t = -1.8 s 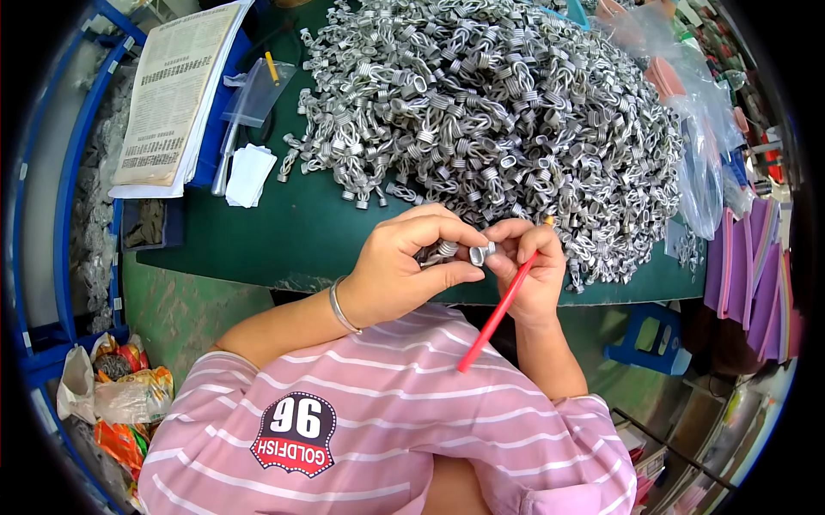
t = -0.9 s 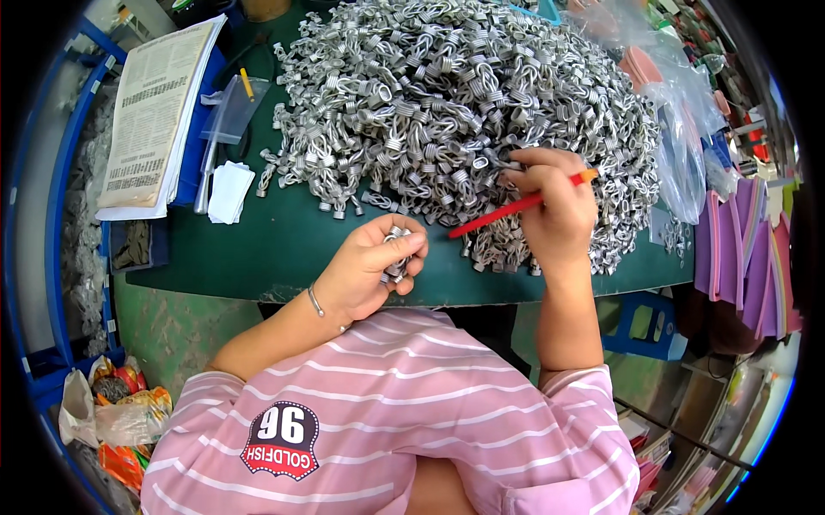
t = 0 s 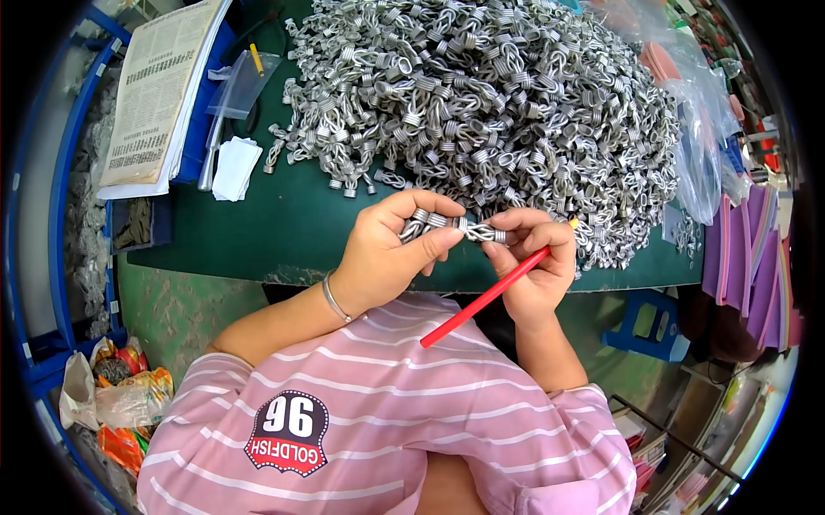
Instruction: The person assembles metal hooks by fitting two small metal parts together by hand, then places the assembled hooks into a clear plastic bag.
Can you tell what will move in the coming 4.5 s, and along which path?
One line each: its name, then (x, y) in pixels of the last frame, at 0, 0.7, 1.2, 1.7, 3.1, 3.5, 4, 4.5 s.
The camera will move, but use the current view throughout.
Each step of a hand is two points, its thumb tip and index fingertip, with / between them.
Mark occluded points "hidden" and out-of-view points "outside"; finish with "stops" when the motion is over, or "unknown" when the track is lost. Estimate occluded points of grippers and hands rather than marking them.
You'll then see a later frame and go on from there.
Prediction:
red pen-like tool: (498, 288) (518, 247) (530, 214) (512, 259) (484, 295) (510, 289) (491, 292) (484, 304)
handful of silver metal parts: (420, 225) (426, 306) (406, 292) hidden hidden hidden hidden hidden
silver knotted metal part: hidden hidden (523, 171) (498, 202) (467, 247) (391, 240) (413, 248) (423, 261)
silver knotted metal part: hidden hidden hidden (442, 236) (442, 236) (442, 236) (458, 246) (459, 260)
left hand: (454, 235)/(455, 216) (442, 294)/(456, 285) (403, 262)/(415, 259) (424, 327)/(444, 300) (438, 246)/(447, 232) (397, 205)/(405, 211) (440, 264)/(442, 228) (453, 277)/(457, 250)
right hand: (486, 248)/(526, 243) (517, 205)/(539, 217) (537, 170)/(558, 192) (511, 213)/(542, 217) (465, 265)/(512, 244) (494, 257)/(517, 258) (482, 250)/(503, 254) (473, 261)/(500, 259)

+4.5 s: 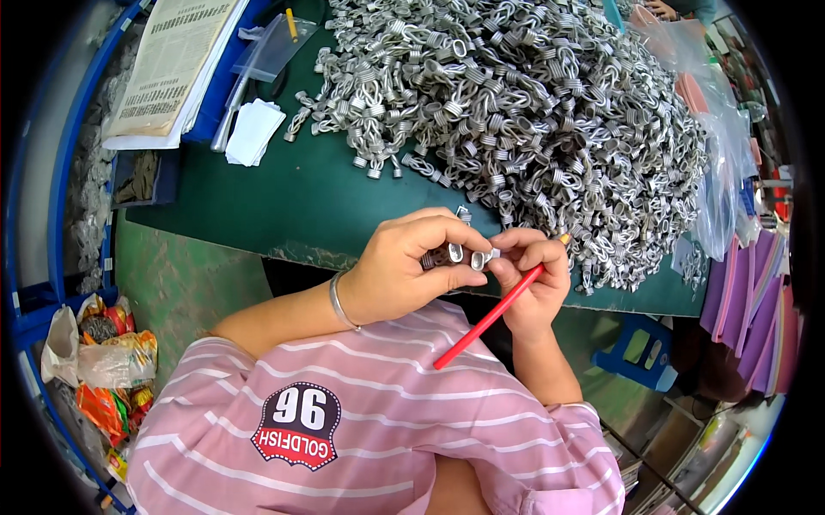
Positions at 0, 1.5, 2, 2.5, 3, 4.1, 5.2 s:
red pen-like tool: (500, 308) (495, 294) (513, 240) (516, 257) (513, 301) (435, 239) (450, 290)
silver knotted metal part: (445, 255) (437, 238) hidden hidden hidden hidden hidden
handful of silver metal parts: hidden hidden (410, 236) (435, 246) (431, 228) (361, 311) hidden
silver knotted metal part: hidden hidden hidden (499, 218) (481, 239) hidden hidden
left hand: (473, 276)/(482, 248) (466, 259)/(473, 236) (412, 197)/(425, 200) (467, 239)/(471, 220) (467, 248)/(463, 222) (374, 287)/(389, 290) (395, 240)/(407, 223)
right hand: (495, 262)/(522, 263) (490, 256)/(519, 265) (511, 213)/(529, 214) (519, 231)/(523, 232) (509, 241)/(530, 237) (435, 213)/(448, 208) (434, 254)/(475, 257)

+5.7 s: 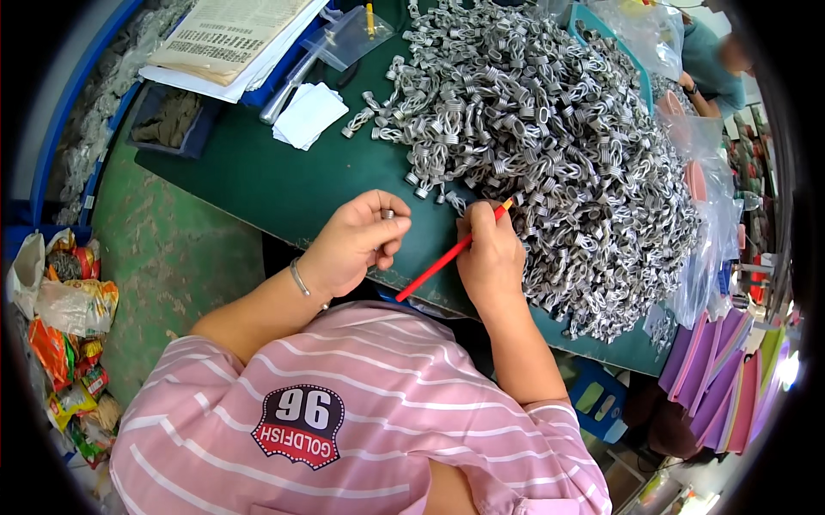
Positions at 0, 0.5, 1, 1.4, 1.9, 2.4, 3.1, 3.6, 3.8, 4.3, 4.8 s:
red pen-like tool: (454, 252) (476, 304) (483, 314) (536, 272) (524, 320) (495, 298) (481, 276) (488, 305) (497, 308) (487, 322) (481, 316)
silver knotted metal part: (388, 216) (413, 234) (429, 244) hidden hidden hidden hidden hidden hidden hidden hidden
silver knotted metal part: (456, 202) (453, 242) (467, 259) hidden hidden hidden hidden hidden hidden hidden hidden
handful of silver metal parts: hidden hidden hidden (429, 276) (456, 249) (446, 245) (415, 229) (435, 248) (435, 253) (438, 269) (359, 329)
silver knotted metal part: hidden hidden hidden hidden (511, 239) (488, 249) hidden hidden hidden hidden hidden
silver knotted metal part: hidden hidden hidden hidden hidden hidden hidden (472, 252) (473, 260) (480, 276) hidden
left hand: (404, 218)/(406, 215) (436, 253)/(438, 237) (449, 260)/(456, 244) (452, 253)/(459, 259) (481, 259)/(485, 237) (473, 262)/(485, 236) (431, 209)/(433, 211) (464, 265)/(465, 247) (462, 271)/(469, 250) (462, 285)/(473, 262) (372, 307)/(392, 311)
right hand: (469, 227)/(476, 221) (468, 256)/(489, 253) (471, 278)/(517, 277) (543, 231)/(561, 248) (538, 251)/(555, 261) (497, 258)/(521, 261) (490, 248)/(501, 250) (484, 263)/(505, 269) (504, 259)/(522, 260) (485, 290)/(518, 293) (485, 282)/(502, 295)

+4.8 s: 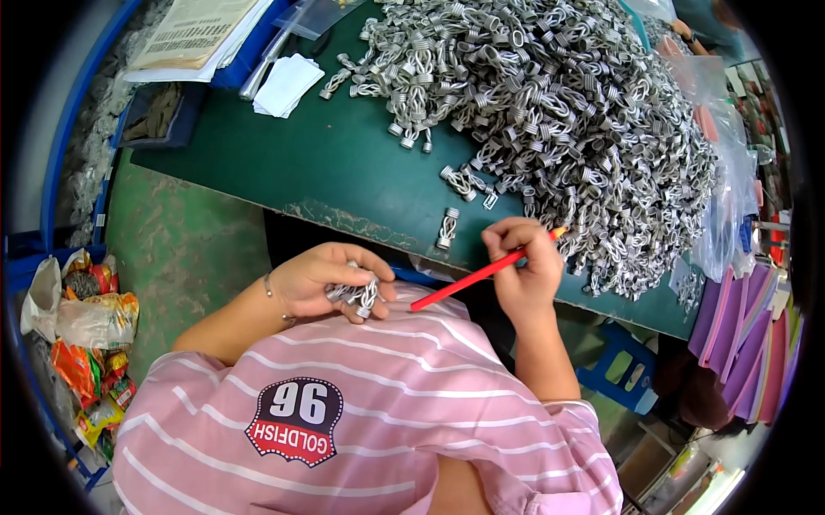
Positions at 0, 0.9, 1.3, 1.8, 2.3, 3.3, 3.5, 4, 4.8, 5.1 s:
red pen-like tool: (487, 272) (491, 296) (498, 281) (474, 233) (505, 258) (499, 255) (507, 268) (544, 163) (547, 207) (502, 238)
silver knotted metal part: (447, 228) (472, 240) (429, 211) (421, 188) (457, 200) (444, 182) hidden hidden hidden hidden
silver knotted metal part: hidden hidden hidden hidden hidden hidden hidden hidden (555, 143) (486, 182)
left hand: (366, 269)/(389, 273) (429, 271)/(439, 246) (419, 193)/(435, 188) (438, 196)/(437, 186) (469, 227)/(484, 200) (461, 218)/(471, 183) (453, 201)/(467, 182) (458, 180)/(452, 106) (428, 127)/(454, 130) (470, 189)/(474, 172)
right hand: (489, 234)/(508, 246) (484, 255)/(513, 253) (506, 217)/(520, 226) (495, 214)/(498, 205) (498, 219)/(524, 226) (492, 214)/(532, 214) (484, 231)/(546, 240) (558, 130)/(569, 130) (554, 152)/(578, 166) (494, 197)/(528, 195)

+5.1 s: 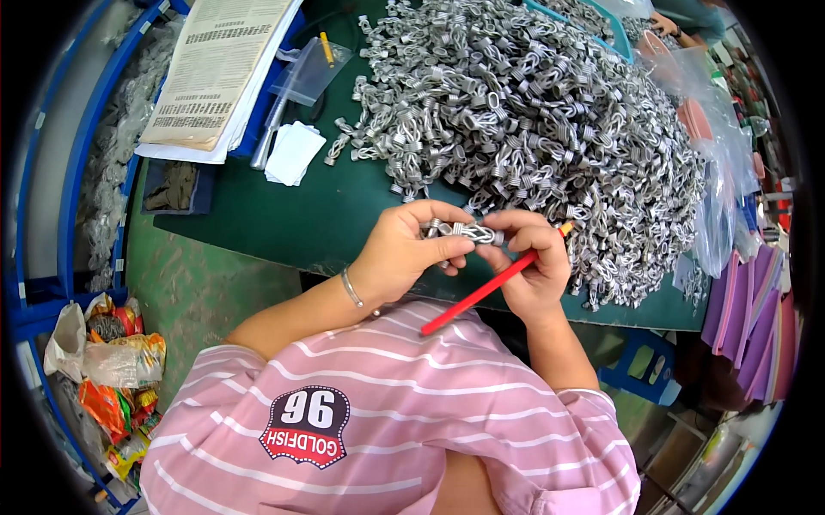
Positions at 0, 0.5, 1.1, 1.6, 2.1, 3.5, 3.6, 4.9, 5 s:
red pen-like tool: (495, 282) (495, 291) (485, 269) (485, 289) (493, 297) (547, 298) (533, 302) (552, 201) (552, 196)
handful of silver metal parts: (436, 230) (439, 245) (397, 228) (412, 245) (429, 259) hidden hidden hidden hidden
silver knotted metal part: hidden hidden (467, 235) (466, 231) (477, 250) hidden hidden hidden hidden
silver knotted metal part: hidden hidden hidden hidden hidden (523, 224) (501, 231) (448, 225) (446, 219)
left hand: (465, 241)/(468, 223) (467, 264)/(472, 238) (398, 198)/(420, 193) (440, 239)/(443, 224) (452, 244)/(464, 234) (388, 307)/(391, 301) (403, 294)/(407, 277) (471, 226)/(466, 223) (470, 223)/(464, 221)
right hand: (485, 247)/(514, 242) (489, 254)/(516, 247) (483, 241)/(499, 246) (482, 245)/(499, 249) (480, 268)/(523, 267) (536, 249)/(573, 230) (518, 255)/(553, 232) (554, 174)/(571, 172) (563, 168)/(577, 170)

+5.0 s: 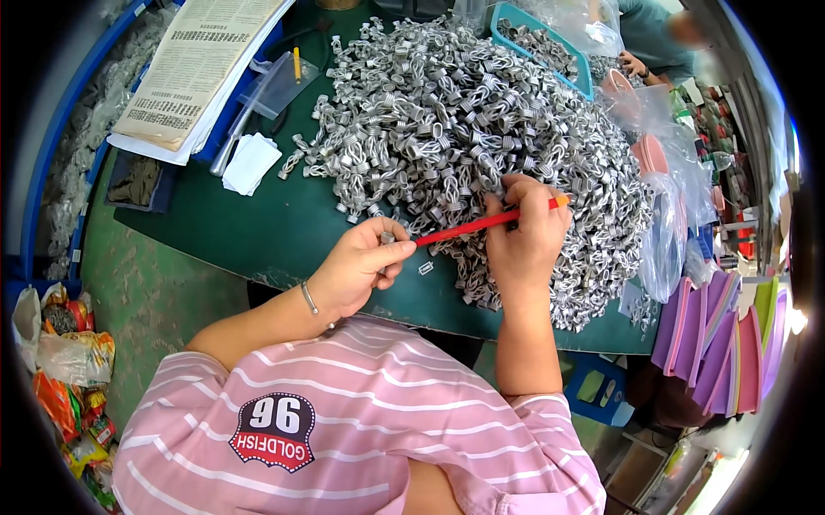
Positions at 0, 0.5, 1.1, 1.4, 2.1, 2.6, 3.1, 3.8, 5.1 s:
red pen-like tool: (490, 221) (452, 290) (446, 298) (432, 317) (466, 276) (442, 293) (429, 296) (418, 315) (396, 282)
silver knotted metal part: hidden (444, 246) (438, 259) (417, 257) hidden hidden hidden hidden hidden
handful of silver metal parts: hidden hidden hidden hidden (388, 237) (388, 234) (340, 230) (360, 271) (320, 251)
silver knotted metal part: hidden hidden hidden hidden (453, 217) (433, 245) hidden hidden hidden
left hand: (410, 245)/(404, 242) (426, 253)/(428, 232) (424, 272)/(426, 246) (407, 254)/(422, 240) (414, 245)/(417, 221) (416, 245)/(423, 232) (372, 240)/(364, 231) (389, 273)/(400, 253) (332, 218)/(345, 213)
right hand: (504, 196)/(516, 197) (458, 257)/(486, 255) (439, 274)/(479, 269) (424, 282)/(464, 287) (481, 223)/(503, 233) (441, 263)/(481, 265) (435, 256)/(456, 266) (429, 267)/(445, 269) (397, 264)/(416, 263)

